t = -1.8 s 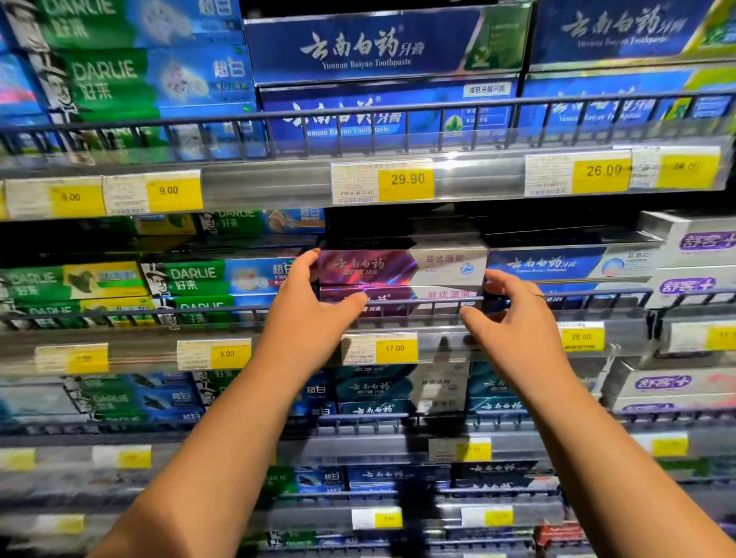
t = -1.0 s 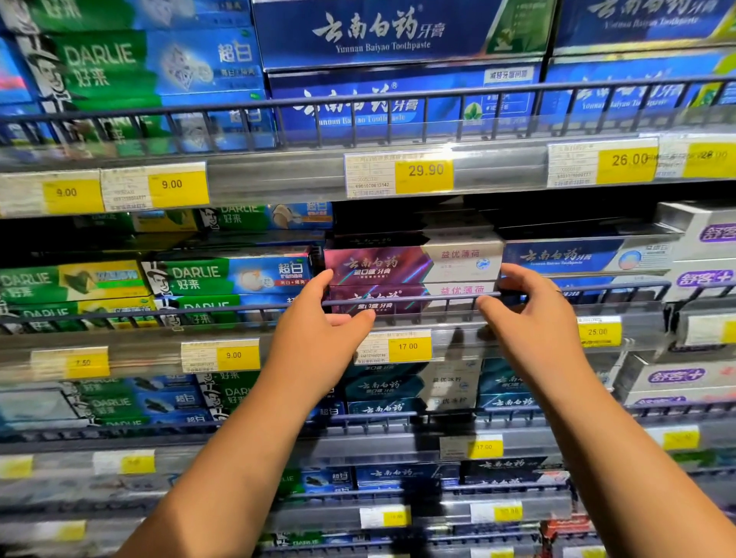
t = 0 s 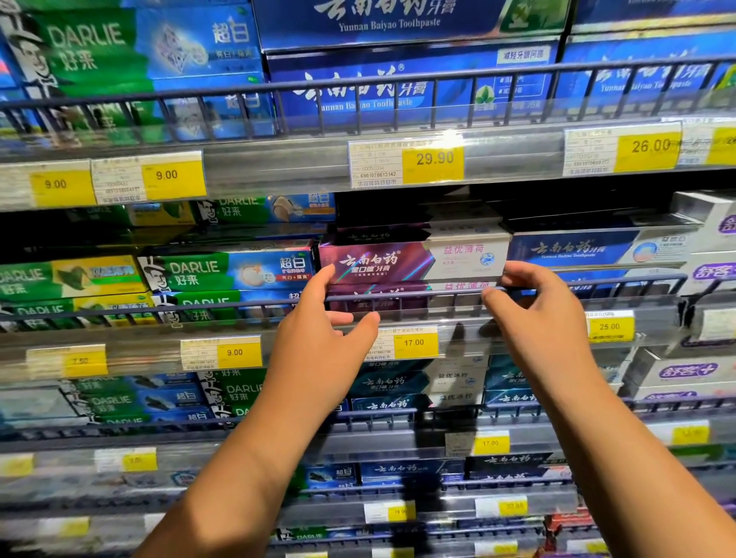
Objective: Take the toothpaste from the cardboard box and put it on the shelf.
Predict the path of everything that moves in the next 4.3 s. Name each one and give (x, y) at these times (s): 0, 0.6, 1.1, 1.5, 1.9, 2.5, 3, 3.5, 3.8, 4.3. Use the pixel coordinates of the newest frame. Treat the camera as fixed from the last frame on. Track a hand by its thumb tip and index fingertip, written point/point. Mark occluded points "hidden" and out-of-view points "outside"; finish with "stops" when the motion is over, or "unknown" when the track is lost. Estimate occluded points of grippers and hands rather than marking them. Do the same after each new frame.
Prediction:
left hand: (377, 310)/(335, 254) (376, 310)/(335, 251) (369, 312)/(332, 257) (364, 306)/(333, 255) (511, 324)/(491, 268) (593, 274)/(571, 219) (560, 261)/(545, 220) (580, 274)/(565, 224) (586, 295)/(545, 247) (589, 291)/(535, 245)
right hand: (484, 289)/(497, 263) (486, 291)/(496, 261) (484, 291)/(496, 261) (496, 292)/(512, 257) (594, 295)/(614, 254) (692, 283)/(710, 233) (683, 283)/(693, 238) (679, 286)/(690, 243) (676, 290)/(685, 253) (676, 290)/(684, 255)

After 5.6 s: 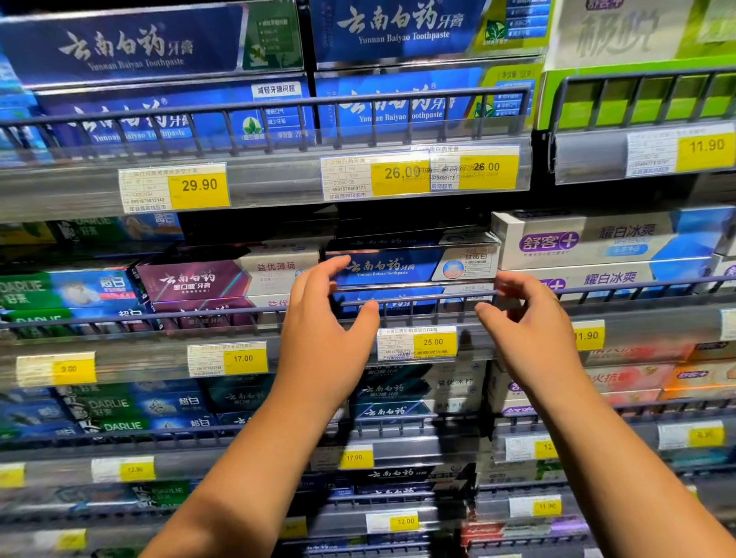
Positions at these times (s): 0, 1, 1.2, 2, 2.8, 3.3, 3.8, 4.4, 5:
left hand: (370, 297)/(350, 254) (370, 306)/(352, 256) (402, 311)/(391, 263) (565, 316)/(539, 250) (586, 285)/(538, 239) (578, 281)/(536, 236) (580, 283)/(536, 238) (707, 299)/(691, 251) outside
right hand: (480, 303)/(493, 272) (479, 305)/(492, 270) (485, 307)/(498, 272) (642, 306)/(663, 266) (698, 277)/(692, 248) (704, 276)/(693, 249) (712, 274)/(701, 246) outside outside

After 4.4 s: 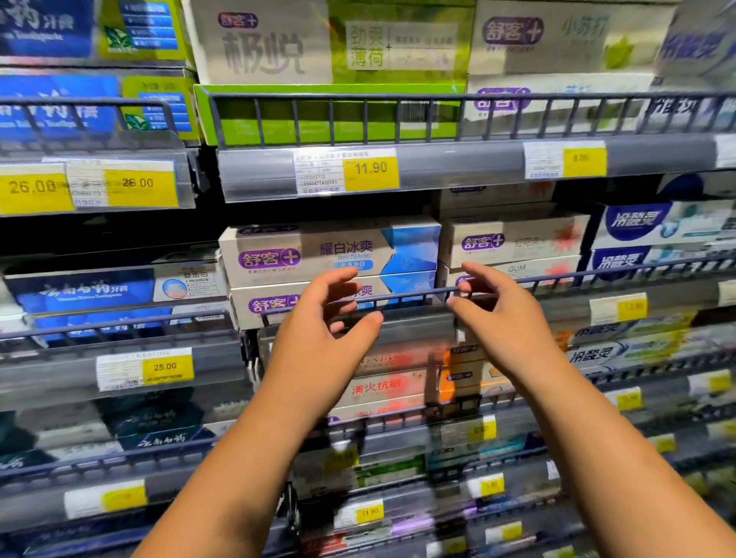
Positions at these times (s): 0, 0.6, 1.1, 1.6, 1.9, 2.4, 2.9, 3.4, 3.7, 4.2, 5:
left hand: (377, 314)/(364, 268) (501, 305)/(471, 247) (515, 282)/(479, 242) (505, 284)/(468, 245) (507, 289)/(467, 245) (503, 286)/(463, 241) (504, 288)/(470, 241) (504, 289)/(471, 245) (508, 289)/(469, 246) (505, 290)/(464, 248) (573, 296)/(561, 253)
right hand: (448, 296)/(458, 258) (543, 281)/(564, 246) (577, 272)/(586, 241) (572, 270)/(566, 247) (572, 271)/(568, 245) (572, 271)/(574, 241) (570, 271)/(570, 244) (569, 268)/(577, 232) (568, 270)/(571, 238) (575, 269)/(572, 241) (601, 282)/(592, 259)

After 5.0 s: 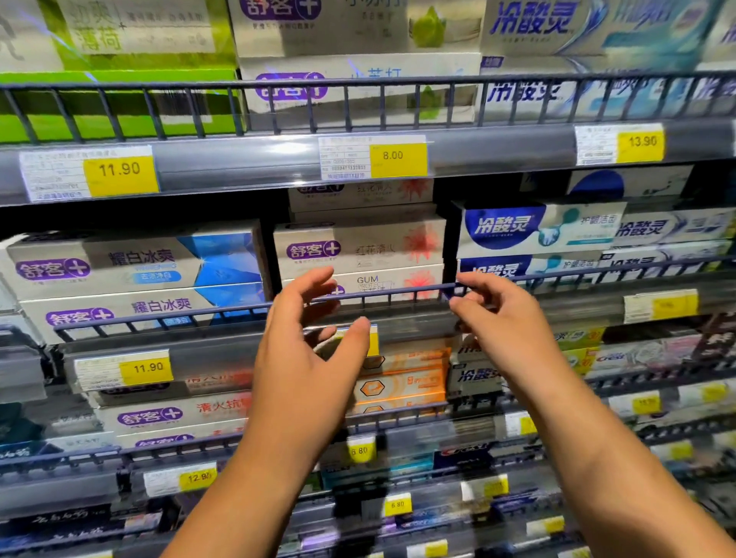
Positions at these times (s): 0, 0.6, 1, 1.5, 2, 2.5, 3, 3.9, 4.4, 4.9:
left hand: (364, 321)/(341, 270) (496, 294)/(482, 244) (517, 286)/(489, 238) (527, 284)/(497, 239) (520, 280)/(491, 239) (517, 279)/(484, 241) (514, 280)/(490, 242) (519, 284)/(491, 242) (606, 326)/(584, 264) outside
right hand: (453, 298)/(453, 271) (584, 286)/(585, 270) (609, 251)/(615, 241) (603, 240)/(599, 237) (602, 245)/(599, 243) (600, 245)/(597, 243) (599, 247)/(596, 246) (603, 258)/(600, 244) (666, 295)/(687, 257) outside

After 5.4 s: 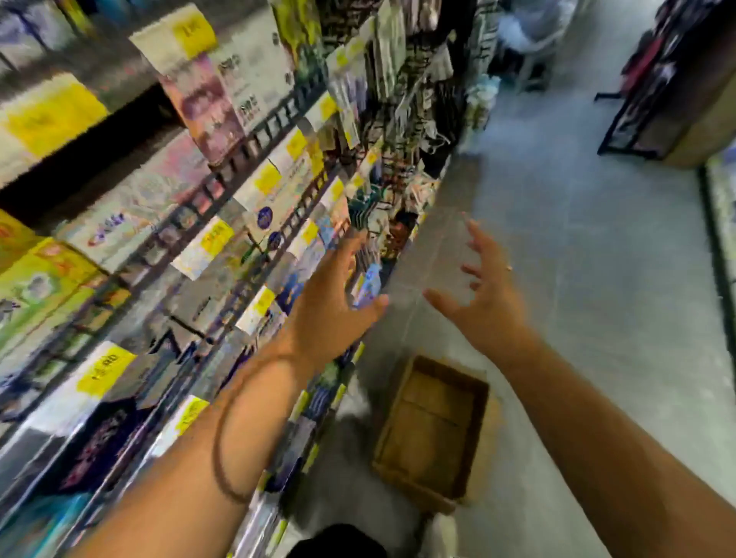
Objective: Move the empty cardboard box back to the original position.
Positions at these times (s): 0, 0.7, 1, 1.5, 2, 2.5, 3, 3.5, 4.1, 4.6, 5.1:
open brown cardboard box: (435, 431) (435, 431) (435, 431) (436, 421) (456, 402) (539, 380) outside outside hidden hidden hidden
left hand: (386, 297)/(362, 236) (411, 372)/(410, 332) (408, 404)/(409, 370) (396, 416)/(412, 390) (414, 389)/(431, 361) (479, 352)/(509, 313) (643, 349)/(728, 302) outside unknown
right hand: (421, 295)/(465, 222) (455, 389)/(481, 364) (454, 427)/(477, 402) (469, 449)/(472, 421) (498, 438)/(503, 407) (610, 431)/(630, 394) outside unknown

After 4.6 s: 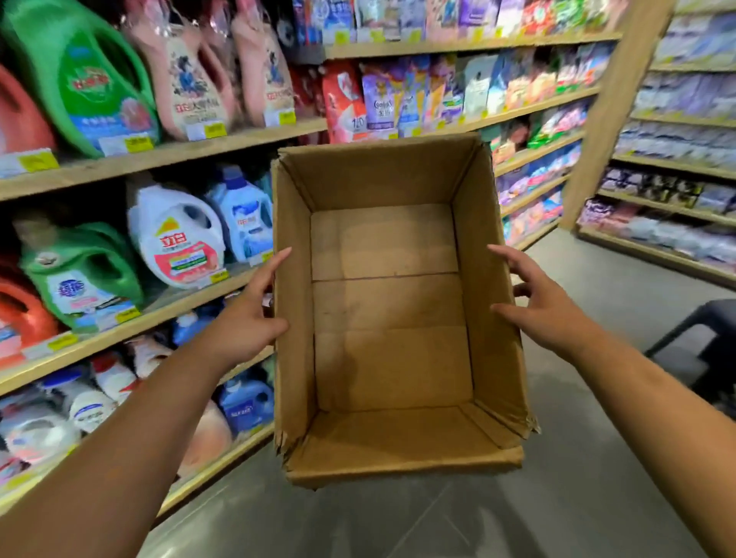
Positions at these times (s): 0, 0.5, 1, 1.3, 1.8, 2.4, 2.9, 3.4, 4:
open brown cardboard box: (397, 308) (470, 214) (551, 179) (568, 167) (582, 152) (601, 158) (581, 179) (561, 224) (545, 265)
left hand: (286, 323)/(294, 248) (395, 213)/(414, 162) (491, 175)/(508, 139) (517, 160)/(529, 131) (545, 147)/(556, 126) (563, 160)/(571, 148) (548, 183)/(559, 173) (530, 228)/(541, 221) (521, 268)/(528, 261)
right hand: (488, 301)/(486, 245) (552, 229)/(556, 181) (619, 190)/(624, 153) (626, 171)/(633, 141) (626, 162)/(637, 139) (633, 171)/(641, 154) (606, 199)/(612, 187) (579, 243)/(585, 233) (561, 284)/(567, 277)

